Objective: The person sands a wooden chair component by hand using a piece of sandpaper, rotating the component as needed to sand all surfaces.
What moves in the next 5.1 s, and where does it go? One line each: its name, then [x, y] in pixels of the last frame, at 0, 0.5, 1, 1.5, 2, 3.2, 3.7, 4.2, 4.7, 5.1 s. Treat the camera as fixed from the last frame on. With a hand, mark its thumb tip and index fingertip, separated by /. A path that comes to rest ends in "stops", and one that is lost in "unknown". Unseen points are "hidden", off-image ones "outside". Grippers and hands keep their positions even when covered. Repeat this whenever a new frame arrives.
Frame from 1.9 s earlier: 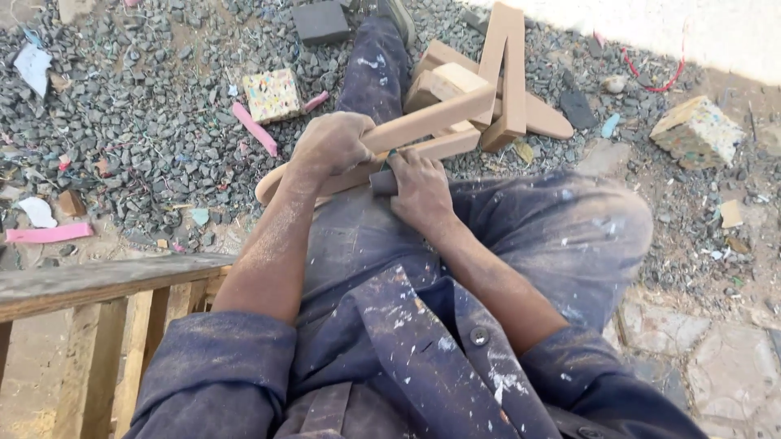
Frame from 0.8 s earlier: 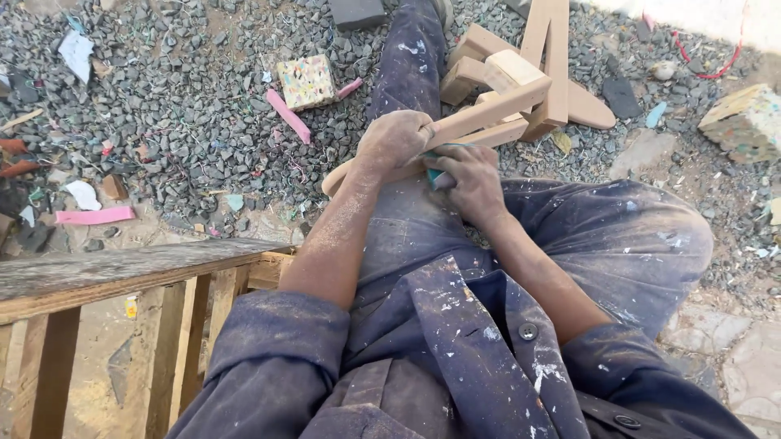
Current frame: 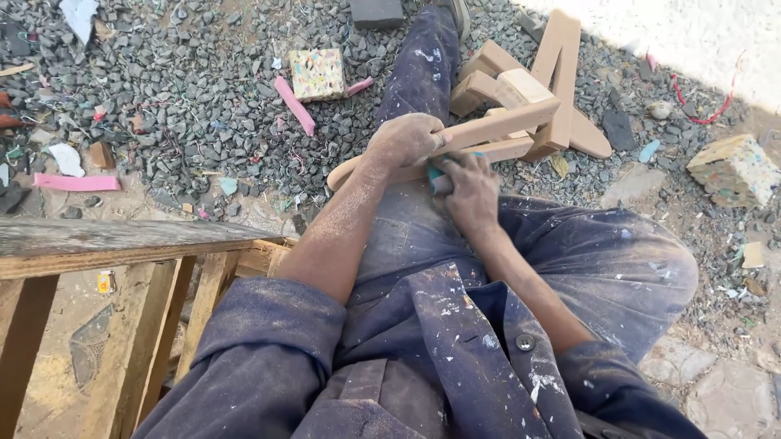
curled teal and gray sandpaper: [441, 177] [453, 168] [439, 178] [441, 176] [458, 171] [448, 169] [452, 171] [444, 180] stops
left hand: [447, 130]/[438, 145] [445, 130]/[438, 144] [445, 130]/[439, 143] [447, 134]/[444, 138] [446, 136]/[443, 143] [442, 127]/[428, 143] [443, 131]/[431, 145] [447, 138]/[446, 137] [445, 147]/[436, 147] [449, 150]/[434, 154]
right hand: [436, 196]/[434, 163] [460, 187]/[447, 158] [429, 197]/[431, 162] [434, 190]/[433, 162] [462, 184]/[456, 159] [460, 187]/[440, 154] [459, 183]/[442, 158] [464, 195]/[437, 168] [436, 201]/[440, 166] [443, 197]/[437, 165]

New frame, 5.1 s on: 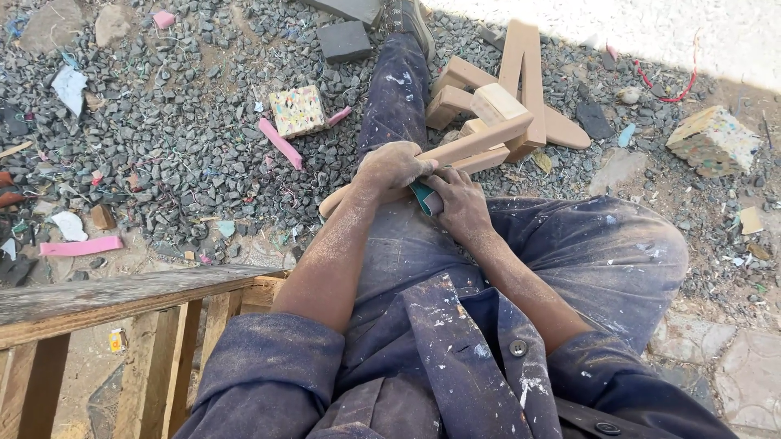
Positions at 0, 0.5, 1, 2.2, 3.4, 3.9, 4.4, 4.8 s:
V-shaped wooden chair component: [434, 157] [435, 160] [439, 163] [434, 156] [434, 157] [435, 174] [428, 172] [420, 173]
curled teal and gray sandpaper: [426, 196] [432, 195] [437, 196] [448, 184] [430, 195] [453, 198] [458, 198] [449, 199]
left hand: [430, 165]/[417, 171] [430, 161]/[420, 164] [435, 162]/[426, 167] [426, 157]/[420, 170] [428, 166]/[422, 162] [414, 184]/[421, 178] [410, 179]/[408, 178] [399, 179]/[394, 183]
right hand: [433, 210]/[422, 181] [442, 208]/[420, 181] [451, 202]/[430, 188] [453, 186]/[441, 172] [423, 217]/[420, 188] [469, 203]/[449, 187] [475, 213]/[453, 186] [463, 212]/[443, 180]

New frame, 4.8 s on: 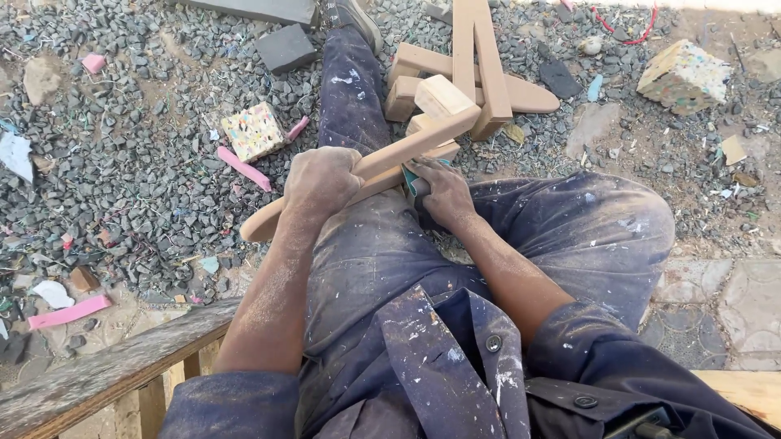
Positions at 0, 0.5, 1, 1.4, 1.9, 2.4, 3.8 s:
V-shaped wooden chair component: [375, 165] [369, 159] [376, 155] [375, 155] [374, 155] [370, 149] [381, 156]
curled teal and gray sandpaper: [416, 182] [431, 162] [395, 190] [409, 174] [403, 180] [379, 196] [421, 172]
left hand: [353, 176]/[351, 180] [345, 171]/[351, 170] [373, 162]/[361, 166] [373, 162]/[360, 167] [371, 161]/[360, 170] [365, 147]/[355, 163] [380, 159]/[362, 166]
right hand: [433, 192]/[406, 163] [437, 179]/[425, 152] [391, 203]/[378, 176] [426, 176]/[401, 157] [415, 179]/[396, 163] [368, 211]/[362, 184] [432, 172]/[414, 158]

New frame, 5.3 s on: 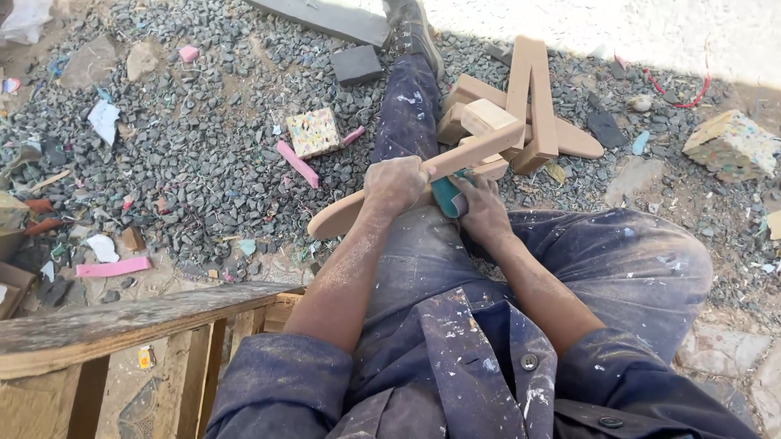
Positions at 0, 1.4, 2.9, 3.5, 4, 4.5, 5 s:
curled teal and gray sandpaper: [449, 196] [455, 191] [436, 210] [460, 189] [435, 208] [455, 192] [436, 209]
right hand: [462, 212]/[451, 176] [455, 197]/[446, 175] [429, 215]/[425, 187] [459, 202]/[457, 174] [438, 208]/[422, 186] [459, 197]/[448, 172] [433, 226]/[426, 191]

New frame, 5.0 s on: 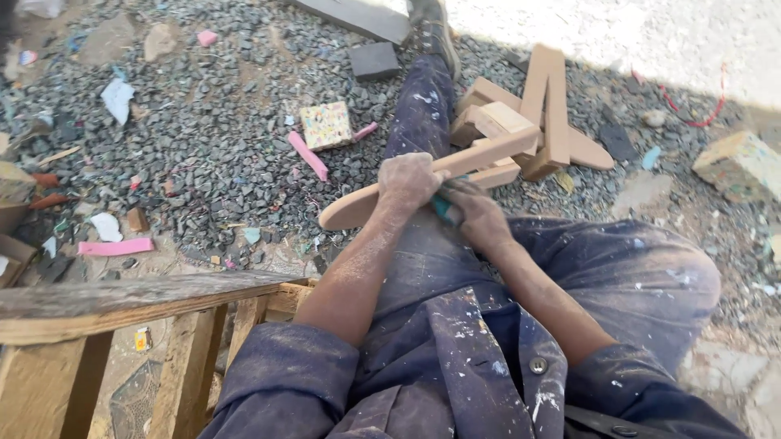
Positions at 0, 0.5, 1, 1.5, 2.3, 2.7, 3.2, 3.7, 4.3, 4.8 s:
curled teal and gray sandpaper: [445, 207] [457, 196] [443, 204] [466, 190] [475, 191] [476, 189] [434, 211] [463, 189] [449, 198] [449, 199]
left hand: [442, 173]/[424, 176] [441, 158]/[430, 176] [438, 164]/[438, 171] [429, 176]/[424, 175] [419, 184]/[426, 181] [440, 165]/[426, 178] [440, 166]/[426, 179] [442, 162]/[429, 174] [432, 157]/[433, 165] [430, 159]/[435, 163]
right hand: [441, 225]/[436, 189] [469, 199]/[452, 179] [457, 209]/[442, 186] [468, 201]/[468, 174] [481, 199]/[478, 179] [492, 199]/[477, 176] [440, 217]/[425, 195] [471, 194]/[462, 178] [459, 202]/[447, 182] [463, 208]/[442, 183]

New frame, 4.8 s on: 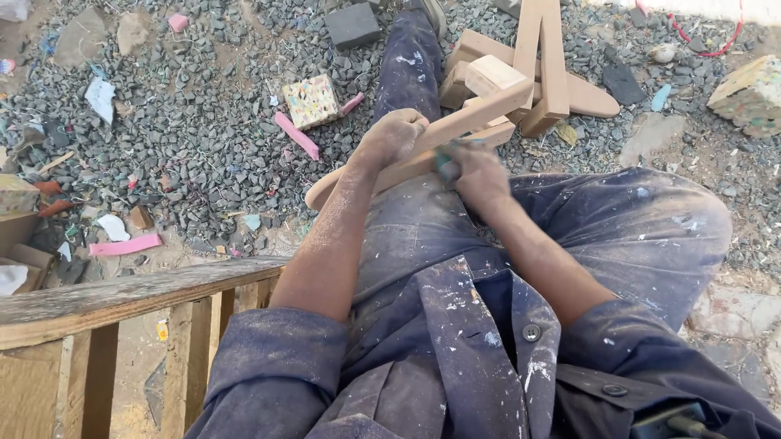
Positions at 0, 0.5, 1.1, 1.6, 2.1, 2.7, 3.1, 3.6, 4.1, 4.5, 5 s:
curled teal and gray sandpaper: [447, 163] [421, 174] [455, 152] [462, 156] [434, 176] [457, 169] [457, 168] [446, 170] [448, 169] [464, 161] [427, 184]
left hand: [422, 124]/[429, 127] [412, 125]/[417, 129] [409, 134]/[410, 132] [423, 151]/[420, 142] [424, 150]/[419, 144] [444, 143]/[427, 151] [442, 145]/[426, 151] [443, 145]/[427, 147] stops
right hand: [461, 171]/[438, 147] [441, 188]/[413, 162] [469, 168]/[453, 139] [476, 166]/[458, 141] [460, 184]/[429, 158] [471, 177]/[454, 154] [466, 166]/[457, 152] [458, 165]/[449, 160] [459, 172]/[445, 159] [476, 163]/[465, 147] [435, 191]/[433, 173]

